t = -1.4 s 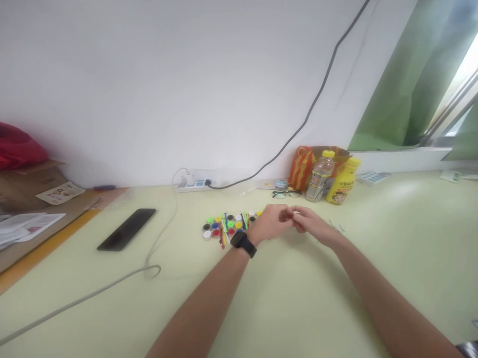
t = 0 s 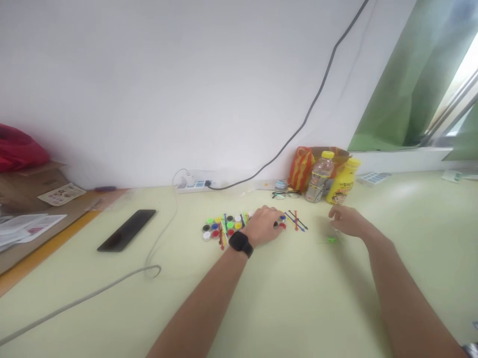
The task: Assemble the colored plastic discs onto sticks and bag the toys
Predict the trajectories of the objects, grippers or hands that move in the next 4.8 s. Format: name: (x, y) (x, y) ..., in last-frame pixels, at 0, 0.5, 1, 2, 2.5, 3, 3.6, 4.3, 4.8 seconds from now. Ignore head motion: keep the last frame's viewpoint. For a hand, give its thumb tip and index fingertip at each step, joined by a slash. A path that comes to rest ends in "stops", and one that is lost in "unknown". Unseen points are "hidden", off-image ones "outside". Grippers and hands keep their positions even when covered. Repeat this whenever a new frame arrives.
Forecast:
green plastic stick: (331, 240) (331, 240) (331, 240) (331, 240) (331, 240) (331, 240) (331, 240) (331, 240) (293, 212)
white plastic stick: (337, 234) (337, 234) (331, 207) (293, 206) (286, 220) (273, 214) (278, 236) hidden hidden
left hand: (284, 227)/(286, 219) (279, 227)/(282, 220) (288, 228)/(287, 220) (290, 222)/(289, 208) (292, 214)/(291, 213) (289, 219)/(290, 219) (285, 245)/(289, 242) (282, 231)/(283, 224) (297, 224)/(301, 209)
right hand: (334, 223)/(331, 220) (334, 226)/(329, 221) (332, 212)/(326, 208) (294, 207)/(294, 207) (288, 213)/(289, 218) (291, 215)/(288, 218) (299, 213)/(295, 211) (330, 231)/(324, 225) (294, 216)/(292, 204)

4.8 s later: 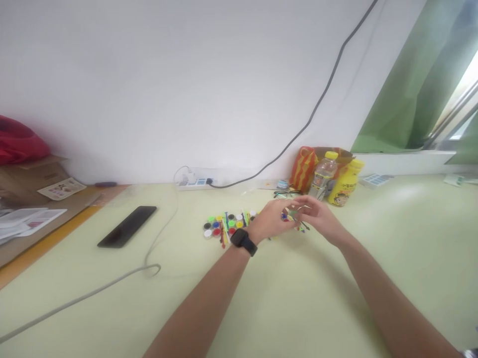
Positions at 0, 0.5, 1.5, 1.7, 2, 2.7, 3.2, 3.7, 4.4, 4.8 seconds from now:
green plastic stick: (298, 211) (297, 217) (296, 223) (296, 224) (295, 226) stops
black plastic stick: (305, 225) (301, 221) (296, 216) (296, 219) (297, 223) (296, 230) stops
left hand: (299, 223)/(303, 208) (300, 213)/(300, 209) (295, 235)/(296, 231) (294, 233)/(294, 231) (296, 231)/(292, 225) (292, 231)/(290, 220) (226, 226)/(226, 213) (227, 230)/(227, 215) (223, 225)/(222, 210) (221, 224)/(221, 210)

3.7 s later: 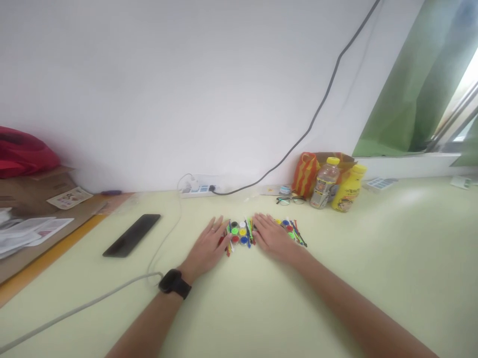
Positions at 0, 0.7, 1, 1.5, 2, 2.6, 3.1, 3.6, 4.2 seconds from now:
left hand: (231, 237)/(231, 222) (227, 232)/(226, 217) (226, 231)/(225, 217) (222, 224)/(214, 241) (206, 222)/(199, 235) (178, 213)/(193, 209) (191, 215)/(200, 220) (196, 226)/(206, 240) (216, 237)/(227, 230)
right hand: (255, 234)/(252, 219) (255, 200)/(254, 196) (258, 195)/(257, 193) (273, 221)/(272, 223) (301, 217)/(312, 225) (321, 205)/(310, 207) (314, 212)/(313, 207) (322, 222)/(313, 210) (297, 233)/(294, 233)

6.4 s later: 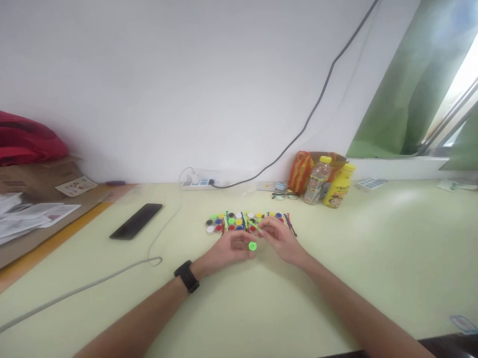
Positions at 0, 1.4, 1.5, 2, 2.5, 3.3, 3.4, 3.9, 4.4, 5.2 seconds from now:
green plastic stick: (255, 228) (260, 246) (260, 247) (257, 255) (256, 255) (254, 246) (253, 246) (254, 245) (254, 254) (253, 249)
green plastic disc: (252, 246) (251, 249) (250, 250) (250, 258) (250, 257) (254, 246) stops
left hand: (256, 256)/(256, 244) (252, 256)/(257, 250) (250, 257)/(256, 252) (247, 265)/(253, 263) (250, 264)/(253, 262) (252, 248)/(251, 244) stops
right hand: (261, 231)/(259, 230) (256, 251)/(254, 244) (257, 253)/(254, 248) (258, 260)/(262, 262) (257, 259)/(261, 260) (267, 234)/(279, 262) (269, 230)/(284, 259) (258, 250)/(261, 246) (262, 242)/(260, 224) (258, 247)/(257, 239)

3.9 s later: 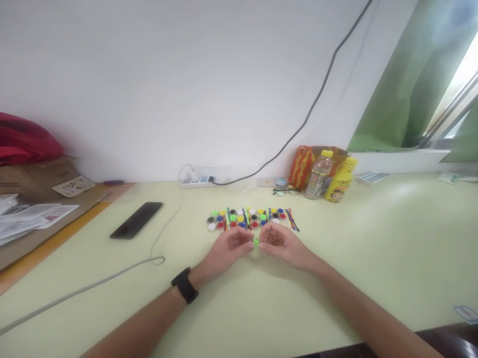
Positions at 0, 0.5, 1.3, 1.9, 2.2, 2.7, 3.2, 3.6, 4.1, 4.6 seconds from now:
green plastic stick: (256, 242) (256, 251) (255, 246) (256, 242) (257, 257) hidden hidden hidden hidden hidden
left hand: (255, 246)/(253, 242) (253, 242)/(253, 238) (255, 243)/(253, 241) (253, 243)/(251, 240) (257, 247)/(256, 246) (259, 253)/(259, 255) stops
right hand: (260, 246)/(263, 242) (264, 238)/(261, 221) (260, 244)/(258, 235) (264, 236)/(275, 246) (257, 250)/(261, 247) (284, 240)/(283, 235) (316, 231)/(317, 228) (302, 218)/(298, 215) (297, 218)/(293, 222) (297, 218)/(294, 223)

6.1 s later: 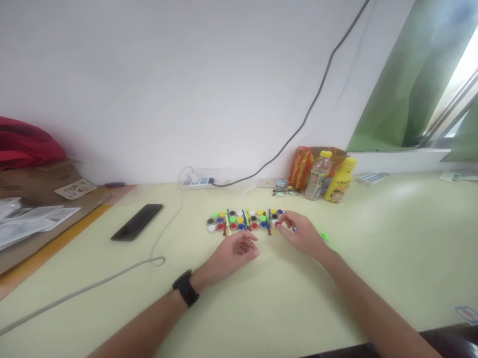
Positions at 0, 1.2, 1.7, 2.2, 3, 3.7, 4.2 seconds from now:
red plastic stick: (285, 225) (252, 241) (248, 247) (250, 247) (251, 248) (251, 249) (254, 252)
red plastic disc: (282, 219) (247, 243) (250, 248) (252, 247) (252, 248) (252, 249) (253, 252)
left hand: (259, 253)/(258, 243) (257, 250)/(257, 246) (259, 253)/(261, 250) (260, 254)/(262, 251) (258, 253)/(259, 251) (259, 254)/(257, 253) (254, 245)/(252, 245)
right hand: (280, 226)/(280, 226) (262, 242)/(252, 244) (259, 250)/(259, 251) (257, 254)/(261, 257) (261, 251)/(263, 257) (261, 252)/(263, 258) (264, 238)/(260, 229)

